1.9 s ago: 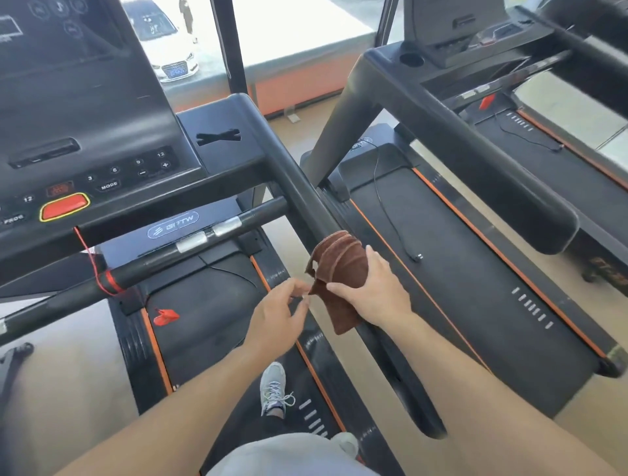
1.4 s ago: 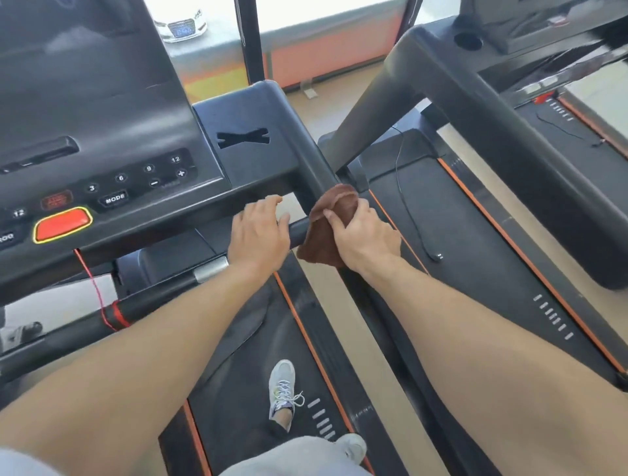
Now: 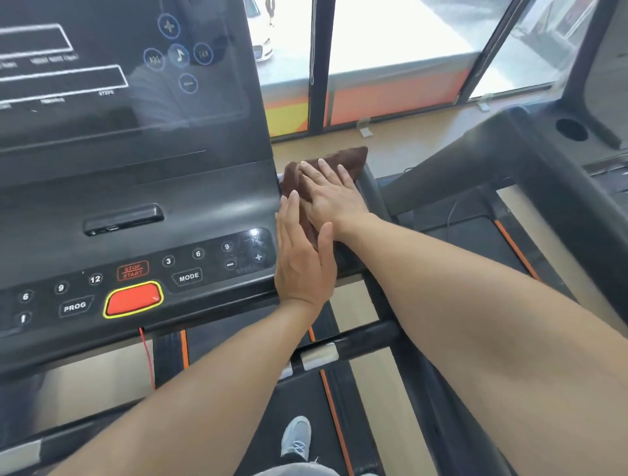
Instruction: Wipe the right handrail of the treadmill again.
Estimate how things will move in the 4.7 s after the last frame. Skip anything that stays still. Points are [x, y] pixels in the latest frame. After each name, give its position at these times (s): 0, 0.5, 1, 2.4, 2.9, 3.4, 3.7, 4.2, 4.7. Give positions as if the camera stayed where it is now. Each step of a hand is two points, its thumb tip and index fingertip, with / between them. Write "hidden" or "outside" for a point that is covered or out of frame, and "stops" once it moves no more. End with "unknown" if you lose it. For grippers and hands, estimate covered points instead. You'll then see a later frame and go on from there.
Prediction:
brown cleaning cloth: [319, 182] [358, 215] [415, 323] outside outside [435, 425] [414, 376] [463, 463] outside
left hand: [322, 222]/[293, 195] [322, 222]/[301, 195] [334, 228]/[326, 206] outside outside outside/[379, 436] [364, 475]/[344, 437] outside outside
right hand: [298, 192]/[298, 169] [373, 192]/[383, 194] [413, 326]/[415, 313] outside outside [412, 415]/[469, 371] [398, 369]/[435, 318] outside/[436, 452] outside

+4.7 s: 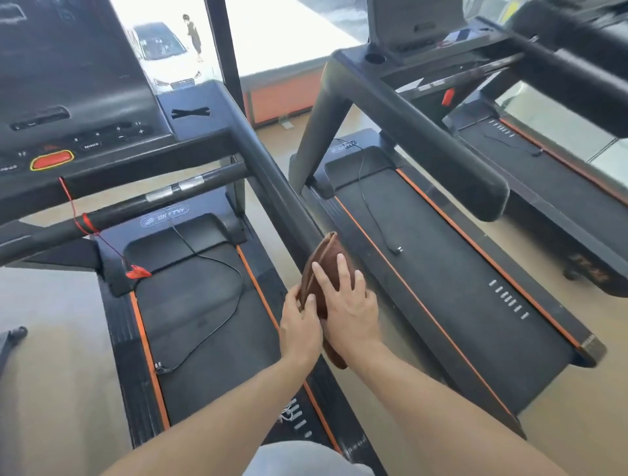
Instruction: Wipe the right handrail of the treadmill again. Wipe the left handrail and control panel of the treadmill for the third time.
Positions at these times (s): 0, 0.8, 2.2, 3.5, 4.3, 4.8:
brown cleaning cloth: [327, 285] [449, 425] [477, 173] [400, 103] [380, 80] [351, 63]
left hand: [308, 294]/[304, 282] [437, 373]/[433, 345] [462, 170]/[446, 180] [397, 85]/[376, 99] [380, 80]/[362, 89] [348, 59]/[342, 75]
right hand: [324, 309]/[321, 264] [441, 410]/[450, 420] [474, 185]/[491, 159] [396, 91]/[394, 118] [386, 77]/[372, 69] [357, 58]/[345, 51]

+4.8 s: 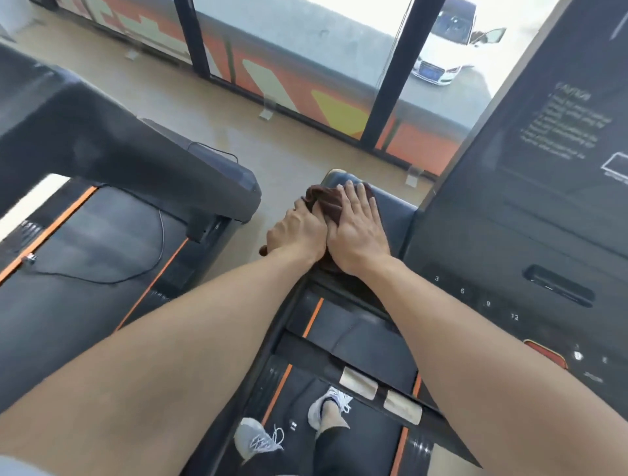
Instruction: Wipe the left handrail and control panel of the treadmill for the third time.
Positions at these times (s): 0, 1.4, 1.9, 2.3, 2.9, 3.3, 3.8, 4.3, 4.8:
brown cleaning cloth: [326, 209] [323, 230] [353, 246] [367, 228] [368, 231] [367, 228] [371, 228] [374, 220] [352, 248]
left hand: [315, 200]/[301, 210] [324, 242]/[291, 231] [296, 258]/[260, 238] [303, 261]/[265, 243] [309, 264]/[270, 245] [322, 277]/[290, 231] [319, 290]/[298, 232] [319, 295]/[300, 234] [312, 292]/[295, 233]
right hand: [331, 212]/[343, 184] [335, 239]/[337, 209] [383, 224]/[376, 197] [348, 245]/[356, 247] [359, 251]/[364, 249] [357, 243]/[361, 243] [366, 246]/[367, 247] [366, 241]/[367, 235] [333, 242]/[356, 201]

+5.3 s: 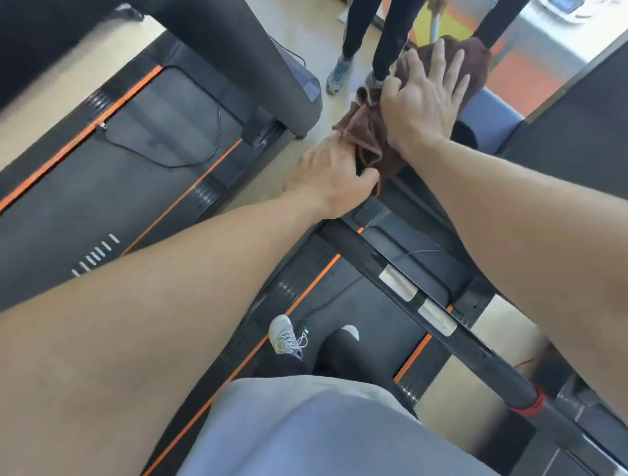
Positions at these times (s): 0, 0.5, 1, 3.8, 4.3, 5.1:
brown cleaning cloth: [402, 110] [337, 175] [168, 368] hidden [411, 313] [402, 304]
left hand: [368, 164]/[353, 150] [252, 169]/[251, 157] [23, 330]/[71, 335] unknown
right hand: [396, 79]/[407, 58] [334, 141]/[331, 146] [148, 341]/[169, 332] unknown

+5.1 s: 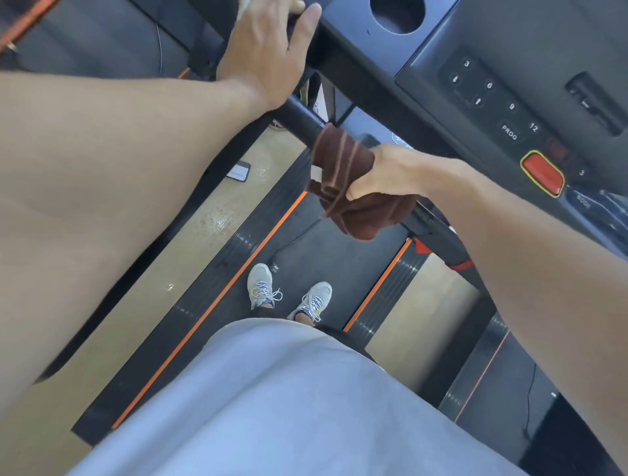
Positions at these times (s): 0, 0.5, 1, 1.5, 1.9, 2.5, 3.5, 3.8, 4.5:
brown cleaning cloth: [353, 184] [289, 124] [342, 185] [395, 205] [359, 197] [288, 117] [437, 243] [452, 296] [468, 291]
left hand: [309, 6]/[293, 21] outside [336, 68]/[321, 48] [336, 131]/[333, 103] [256, 55]/[240, 24] [253, 43]/[234, 12] [434, 202]/[399, 175] [482, 264]/[465, 263] [475, 247]/[479, 238]
right hand: [346, 194]/[357, 183] [298, 138]/[302, 93] [338, 184]/[351, 162] [393, 223]/[408, 194] [341, 195]/[348, 179] [310, 129]/[303, 102] [433, 296]/[435, 246] [460, 341]/[456, 306] [444, 288]/[484, 266]

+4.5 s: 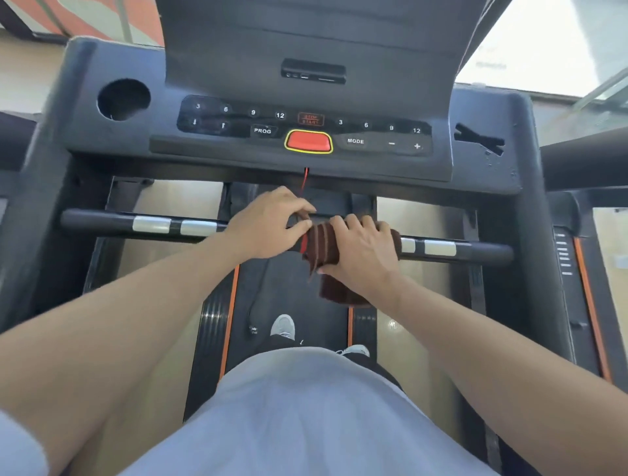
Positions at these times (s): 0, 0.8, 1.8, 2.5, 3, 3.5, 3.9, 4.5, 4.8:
brown cleaning cloth: [339, 257] [363, 252] [452, 255] [400, 253] [457, 251] [475, 243] [520, 247] [518, 155] [498, 141]
left hand: [307, 223]/[312, 212] [295, 203]/[295, 208] [368, 210]/[370, 209] [369, 187]/[372, 214] [409, 212]/[379, 237] [463, 243]/[454, 238] [517, 223]/[526, 209] [511, 103]/[510, 87] [524, 43]/[516, 46]
right hand: [318, 267]/[336, 229] [369, 259]/[373, 237] [457, 264]/[461, 239] [412, 260]/[407, 232] [449, 285]/[456, 239] [480, 264]/[502, 266] [560, 242]/[559, 245] [488, 164]/[499, 140] [468, 125]/[472, 102]

